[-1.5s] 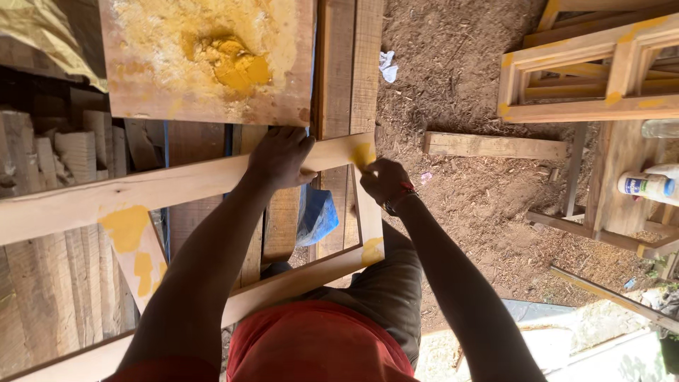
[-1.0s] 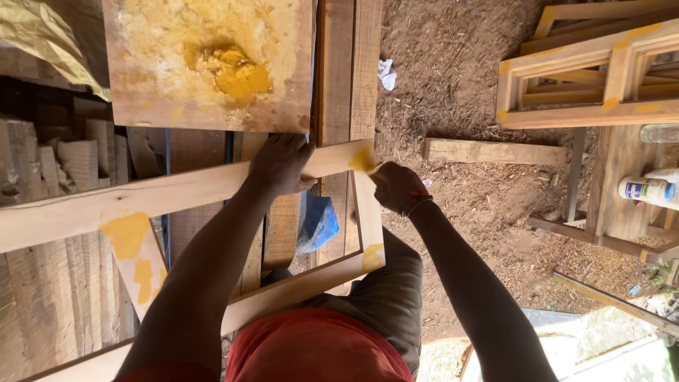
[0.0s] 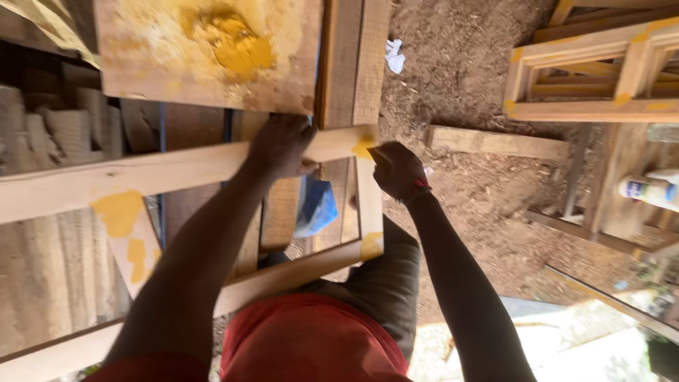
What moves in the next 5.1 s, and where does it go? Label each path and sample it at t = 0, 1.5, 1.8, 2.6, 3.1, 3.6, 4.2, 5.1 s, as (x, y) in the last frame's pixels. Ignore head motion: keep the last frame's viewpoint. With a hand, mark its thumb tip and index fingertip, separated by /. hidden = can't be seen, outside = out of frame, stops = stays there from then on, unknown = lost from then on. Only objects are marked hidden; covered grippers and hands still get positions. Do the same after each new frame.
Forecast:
long wooden frame with crossbar: (129, 245) (137, 243) (135, 241) (132, 242) (121, 243) (115, 257) (118, 258) (118, 248)
flat putty scraper: (376, 156) (374, 153) (368, 150) (380, 162) (367, 157) (343, 171) (336, 162) (331, 140)
left hand: (311, 166)/(310, 125) (316, 162)/(311, 125) (310, 149)/(311, 127) (294, 138)/(299, 132) (293, 139)/(298, 132) (288, 134)/(294, 124) (238, 142)/(244, 128) (241, 134)/(244, 122)
right hand: (379, 162)/(373, 148) (371, 164)/(372, 143) (366, 159)/(365, 144) (374, 170)/(373, 155) (375, 169)/(378, 167) (353, 166)/(344, 158) (329, 183)/(330, 168) (327, 151)/(326, 142)

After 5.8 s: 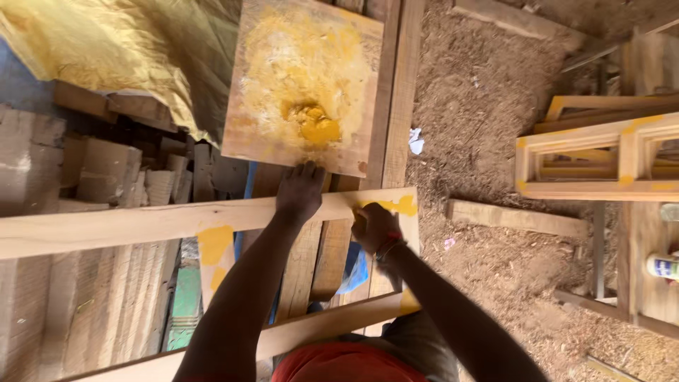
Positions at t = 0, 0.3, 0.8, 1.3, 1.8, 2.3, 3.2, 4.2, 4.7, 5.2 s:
long wooden frame with crossbar: (217, 274) (216, 280) (218, 278) (221, 284) (219, 283) (217, 282) (213, 283) (223, 290) (218, 293) (211, 288)
flat putty scraper: (360, 211) (351, 205) (345, 201) (352, 206) (373, 209) (406, 204) (351, 217) (342, 209) (360, 205) (333, 210)
right hand: (355, 219)/(358, 211) (345, 213)/(348, 201) (340, 225)/(342, 211) (363, 216)/(356, 208) (388, 220)/(380, 212) (418, 222)/(415, 216) (361, 210)/(349, 202) (336, 221)/(340, 206) (359, 212)/(363, 208) (332, 196)/(332, 202)

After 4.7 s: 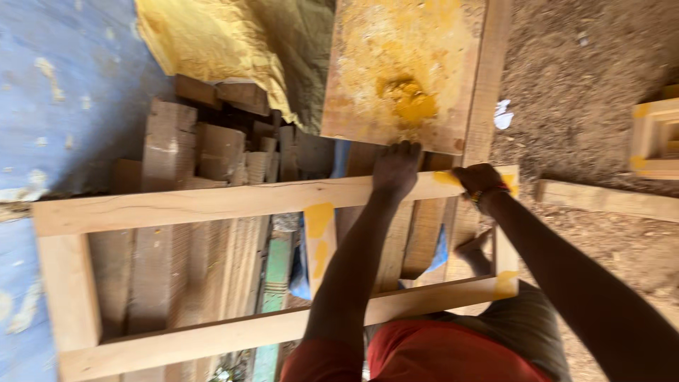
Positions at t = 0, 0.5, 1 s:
long wooden frame with crossbar: (321, 253) (318, 247) (306, 252)
flat putty scraper: (455, 177) (428, 181) (471, 242)
right hand: (453, 184)/(457, 181) (430, 166)/(426, 173) (484, 239)/(470, 237)

